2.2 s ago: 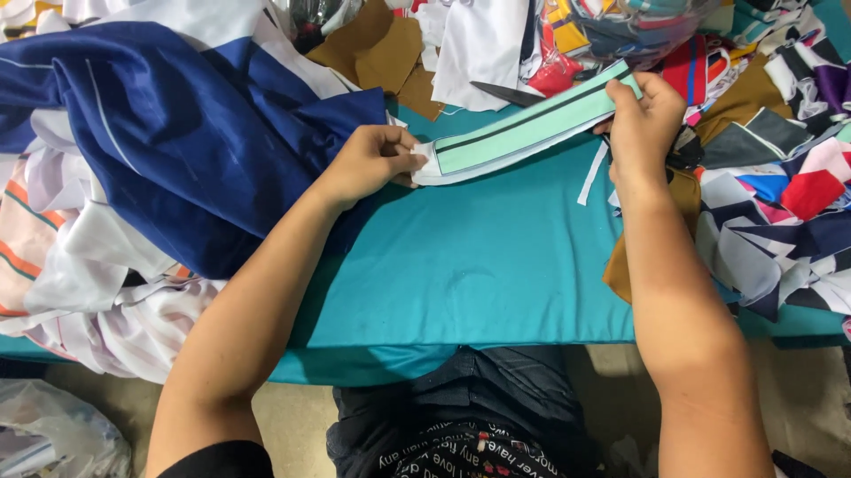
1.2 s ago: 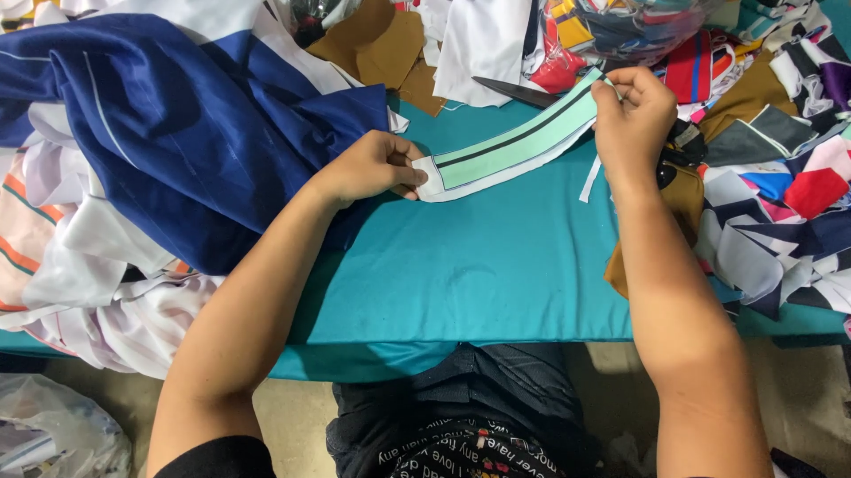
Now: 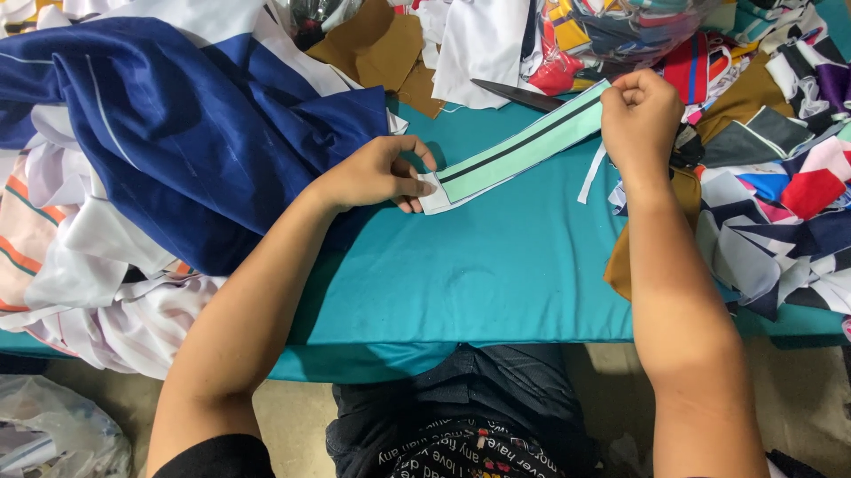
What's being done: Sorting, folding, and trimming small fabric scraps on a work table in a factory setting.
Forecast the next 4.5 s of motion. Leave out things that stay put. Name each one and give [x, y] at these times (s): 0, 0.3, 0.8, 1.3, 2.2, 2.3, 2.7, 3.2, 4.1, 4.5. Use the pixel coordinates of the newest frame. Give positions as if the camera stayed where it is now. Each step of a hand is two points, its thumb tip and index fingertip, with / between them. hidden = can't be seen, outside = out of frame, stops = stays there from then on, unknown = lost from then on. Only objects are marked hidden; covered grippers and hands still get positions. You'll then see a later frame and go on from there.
mint green fabric strip with black stripe: [519, 150] [517, 154] [477, 173] [435, 197] [457, 178] [459, 177] [457, 162] [460, 161] [468, 149] [477, 168]
left hand: [432, 191]/[436, 174] [435, 189]/[430, 184] [430, 193]/[435, 184] [432, 176]/[440, 181] [440, 178]/[461, 148] [435, 173]/[445, 168] [423, 159]/[426, 152] [428, 159]/[433, 155] [427, 156]/[433, 133] [448, 192]/[449, 173]
right hand: [617, 94]/[609, 96] [606, 99]/[604, 97] [504, 136]/[504, 128] [448, 182]/[433, 181] [468, 178]/[465, 171] [469, 177]/[469, 170] [471, 172]/[476, 171] [485, 160]/[476, 157] [493, 144]/[500, 136] [508, 132]/[516, 125]

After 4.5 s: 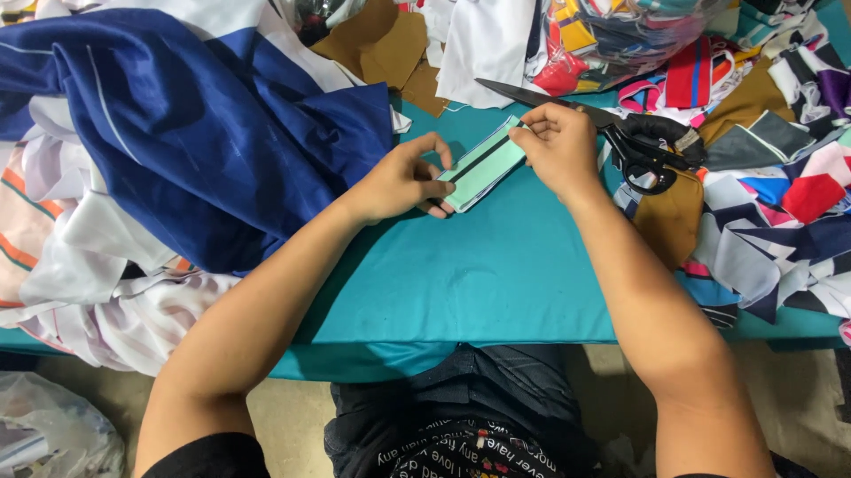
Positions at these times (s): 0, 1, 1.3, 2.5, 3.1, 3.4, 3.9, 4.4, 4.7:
mint green fabric strip with black stripe: [481, 166] [460, 177] [464, 171] [468, 154] [479, 149] [479, 156] stops
left hand: [453, 190]/[454, 171] [447, 178]/[459, 175] [443, 178]/[465, 158] [455, 160]/[463, 148] [457, 160]/[474, 145] [470, 172]/[483, 118] [466, 165]/[468, 160] stops
right hand: [513, 131]/[520, 125] [484, 182]/[444, 137] [469, 178]/[458, 155] [480, 156]/[478, 143] [489, 155]/[487, 146] [487, 162]/[484, 151] [487, 159]/[484, 151] [489, 162]/[485, 155] [490, 157]/[488, 148]

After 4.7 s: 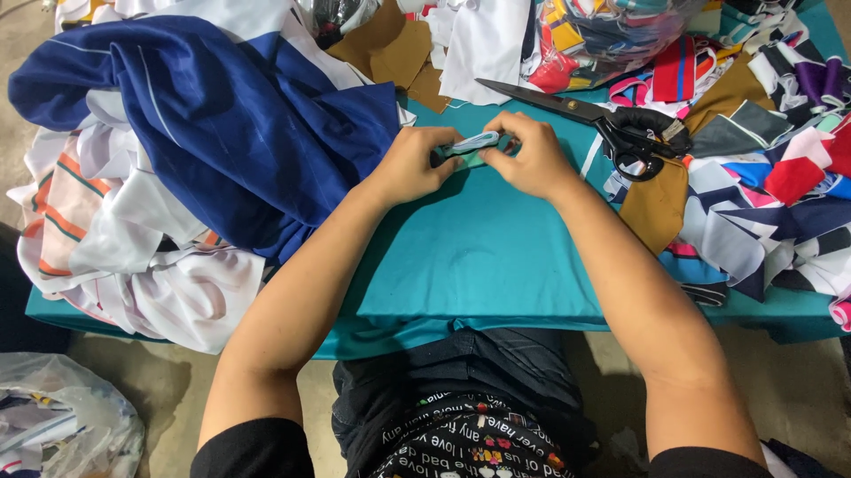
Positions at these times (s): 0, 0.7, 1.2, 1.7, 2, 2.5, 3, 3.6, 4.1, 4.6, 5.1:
mint green fabric strip with black stripe: [472, 147] [474, 140] [490, 144] [476, 152] [470, 148] [470, 138] [468, 150] [472, 143] [465, 141] [467, 142] [666, 10]
left hand: [458, 159]/[466, 148] [464, 143]/[464, 141] [464, 151]/[470, 106] [462, 162]/[470, 139] [460, 142]/[461, 138] [464, 140]/[464, 131] [460, 138]/[461, 137] [465, 152]/[469, 127] [460, 142]/[467, 126] [462, 141]/[470, 132] [466, 152]/[470, 149]
right hand: [486, 149]/[484, 141] [476, 146]/[478, 136] [494, 142]/[485, 134] [475, 148]/[471, 144] [476, 153]/[475, 138] [482, 141]/[474, 123] [485, 141]/[465, 137] [484, 137]/[467, 135] [482, 138]/[468, 131] [477, 142]/[473, 130] [673, 29]/[704, 20]

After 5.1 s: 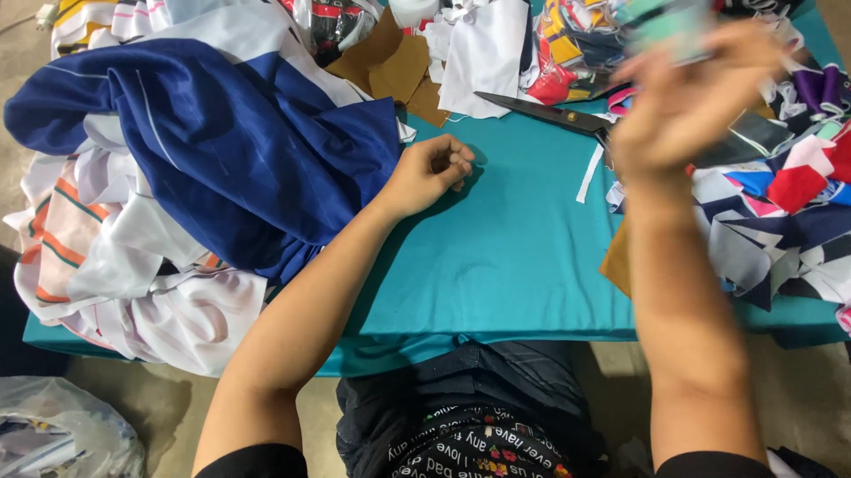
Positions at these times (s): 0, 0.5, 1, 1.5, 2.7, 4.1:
dark gray fabric piece with white edge: [753, 138] [753, 138] [753, 138] [753, 138] [706, 160] hidden
left hand: [467, 165]/[471, 162] [469, 171]/[477, 169] [470, 172]/[478, 167] [528, 195]/[534, 187] [700, 161]/[717, 155] [742, 123]/[727, 122]
right hand: [674, 46]/[706, 37] outside unknown

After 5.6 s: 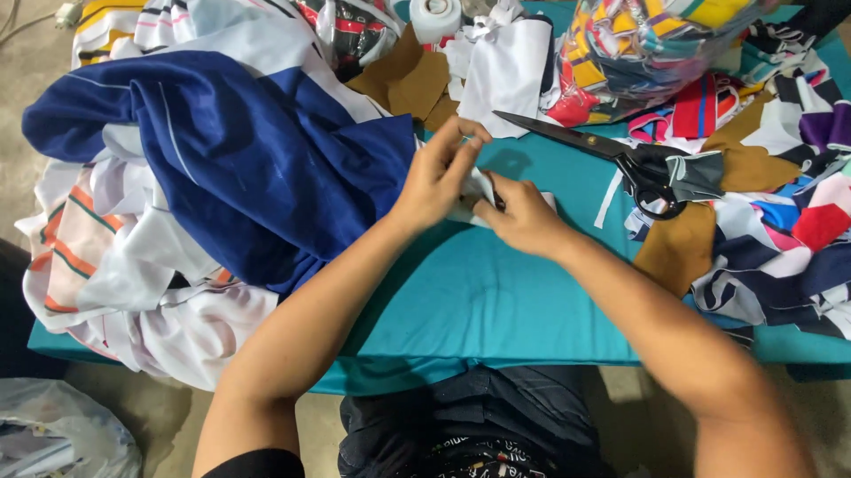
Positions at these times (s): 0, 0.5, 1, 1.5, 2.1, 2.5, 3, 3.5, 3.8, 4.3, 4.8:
white fabric strip with black stripe: [476, 197] [466, 204] [502, 200] [504, 194] [497, 186] [503, 169] [482, 177] [504, 206] [500, 204] [494, 209] [492, 198]
left hand: [476, 147]/[490, 140] [460, 134]/[451, 143] [495, 177]/[497, 155] [489, 175]/[483, 180] [475, 166]/[483, 157] [464, 160]/[476, 148] [430, 151]/[448, 138] [469, 211]/[486, 195] [474, 209]/[487, 190] [479, 209]/[483, 187] [482, 199]/[480, 184]
right hand: [479, 204]/[479, 196] [479, 211]/[478, 198] [505, 176]/[499, 187] [494, 189]/[502, 187] [501, 187]/[498, 198] [538, 157]/[522, 151] [509, 173]/[506, 172] [503, 182]/[496, 175] [496, 193]/[492, 188] [490, 193]/[489, 190] [486, 192]/[491, 186]

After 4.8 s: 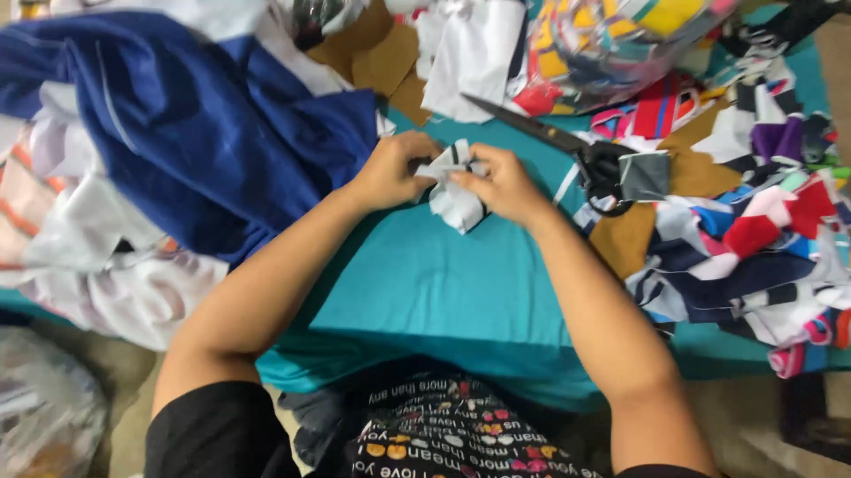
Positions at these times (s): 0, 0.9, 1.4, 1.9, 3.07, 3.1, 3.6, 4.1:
white fabric strip with black stripe: [455, 186] [457, 177] [456, 182] [457, 176] [458, 178] [458, 178] [426, 206] [454, 213]
left hand: [446, 186]/[444, 170] [434, 177]/[442, 161] [434, 178]/[442, 158] [430, 178]/[446, 163] [429, 175]/[441, 159] [428, 177]/[442, 162] [549, 292]/[534, 268] [480, 150]/[464, 124]
right hand: [449, 180]/[454, 175] [462, 170]/[471, 174] [461, 169]/[470, 171] [463, 166]/[472, 168] [468, 164]/[480, 180] [469, 166]/[481, 180] [482, 195]/[485, 188] [467, 188]/[473, 176]

